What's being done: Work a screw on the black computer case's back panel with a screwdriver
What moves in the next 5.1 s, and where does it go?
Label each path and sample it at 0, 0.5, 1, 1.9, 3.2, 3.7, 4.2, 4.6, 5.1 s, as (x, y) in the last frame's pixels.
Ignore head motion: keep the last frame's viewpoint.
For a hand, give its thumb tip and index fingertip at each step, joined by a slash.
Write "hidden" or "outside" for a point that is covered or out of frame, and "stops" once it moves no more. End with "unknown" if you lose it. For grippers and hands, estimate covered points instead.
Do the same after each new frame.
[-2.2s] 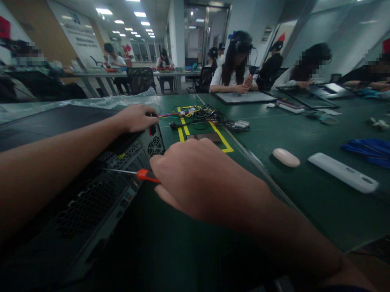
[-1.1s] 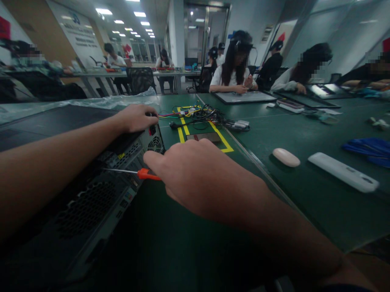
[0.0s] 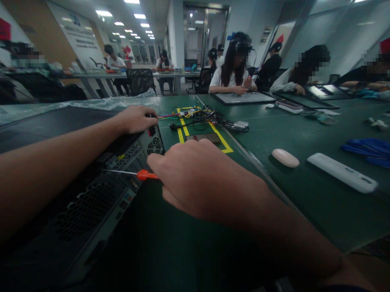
orange-handled screwdriver: (142, 175) (142, 175) (141, 175) (141, 175) (139, 177) (138, 177) (138, 177) (121, 172) (135, 178)
right hand: (160, 173)/(163, 178) (157, 173)/(166, 181) (160, 172)/(161, 178) (158, 172)/(163, 179) (149, 171)/(150, 180) (152, 174)/(149, 180) (149, 180)/(150, 186) (143, 183)/(141, 185) (143, 173)/(147, 181)

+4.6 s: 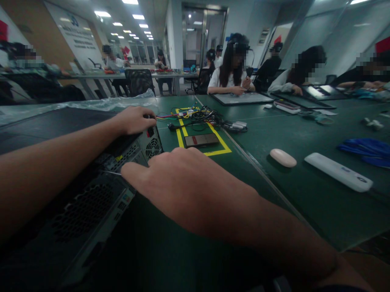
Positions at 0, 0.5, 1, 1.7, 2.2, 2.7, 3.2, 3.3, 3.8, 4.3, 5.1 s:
orange-handled screwdriver: (119, 174) (133, 179) (134, 179) (135, 178) (134, 181) (135, 180) (136, 180) (136, 178) (139, 177) (135, 179) (134, 179)
right hand: (140, 185)/(139, 186) (140, 174)/(145, 182) (138, 178)/(149, 185) (140, 167)/(145, 176) (139, 167)/(147, 179) (140, 167)/(146, 180) (143, 167)/(150, 178) (142, 168)/(149, 176) (145, 171)/(154, 179) (146, 167)/(142, 172) (141, 168)/(146, 179)

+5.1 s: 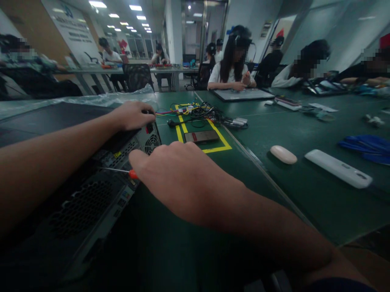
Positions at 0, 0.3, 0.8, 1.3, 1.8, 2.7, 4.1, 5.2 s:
right hand: (141, 163)/(145, 175) (140, 164)/(146, 177) (136, 172)/(149, 184) (133, 176)/(146, 182) (137, 169)/(149, 178) (139, 164)/(140, 171) (147, 164)/(146, 173) (141, 175)/(154, 187)

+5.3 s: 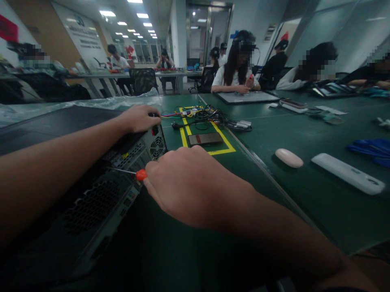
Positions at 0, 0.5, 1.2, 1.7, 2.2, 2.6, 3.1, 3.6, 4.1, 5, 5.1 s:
right hand: (148, 179)/(164, 193) (151, 167)/(149, 173) (149, 169)/(155, 178) (151, 177)/(159, 187) (152, 167)/(149, 173) (148, 169)/(149, 176) (148, 177)/(152, 185) (143, 179)/(151, 184) (145, 168)/(141, 172) (145, 173)/(145, 171) (147, 170)/(143, 168)

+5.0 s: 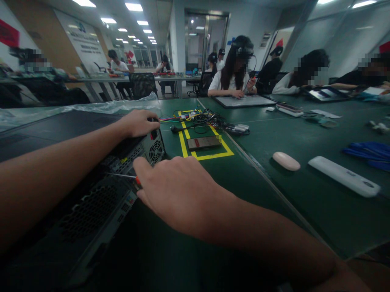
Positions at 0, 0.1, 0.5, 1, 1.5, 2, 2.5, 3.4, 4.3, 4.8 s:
orange-handled screwdriver: (138, 180) (138, 180) (138, 178) (128, 175) (125, 175) (128, 173) (128, 177) (130, 176) (139, 177) (140, 178)
right hand: (143, 178)/(144, 176) (146, 175)/(142, 173) (146, 174)/(146, 177) (141, 184)/(138, 179) (147, 188)/(137, 190) (146, 186)/(137, 188) (137, 184)/(139, 186) (146, 183)/(135, 173) (147, 174)/(144, 176) (148, 175)/(151, 181)

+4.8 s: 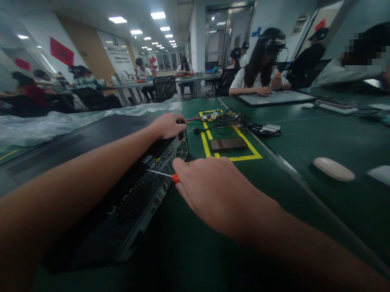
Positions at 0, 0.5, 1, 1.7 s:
orange-handled screwdriver: (175, 178) (172, 177) (225, 174) (241, 160)
right hand: (182, 176)/(183, 181) (178, 183)/(183, 196) (225, 177)/(229, 183) (239, 162)/(238, 162)

